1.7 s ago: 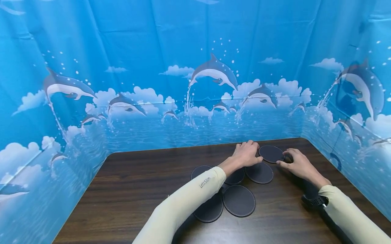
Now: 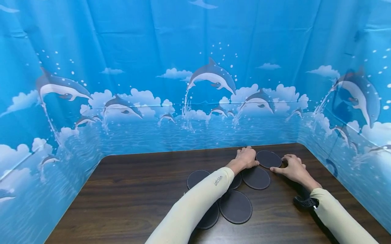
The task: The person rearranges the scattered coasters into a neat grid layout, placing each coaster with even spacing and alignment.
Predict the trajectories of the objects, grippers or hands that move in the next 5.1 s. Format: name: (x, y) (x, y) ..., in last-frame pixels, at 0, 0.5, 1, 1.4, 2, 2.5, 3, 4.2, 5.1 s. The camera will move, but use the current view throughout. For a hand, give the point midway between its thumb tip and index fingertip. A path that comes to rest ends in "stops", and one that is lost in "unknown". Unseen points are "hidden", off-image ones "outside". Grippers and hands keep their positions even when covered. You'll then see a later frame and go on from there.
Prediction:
round black coaster: (269, 159) (268, 159) (268, 158) (270, 158) (270, 164) (269, 173) (269, 176) (267, 192) (271, 204)
left hand: (251, 163) (252, 161) (253, 158) (255, 159) (253, 167) (250, 175) (250, 180) (250, 199) (251, 213)
right hand: (271, 164) (270, 165) (270, 162) (274, 162) (275, 170) (274, 178) (275, 180) (273, 198) (276, 212)

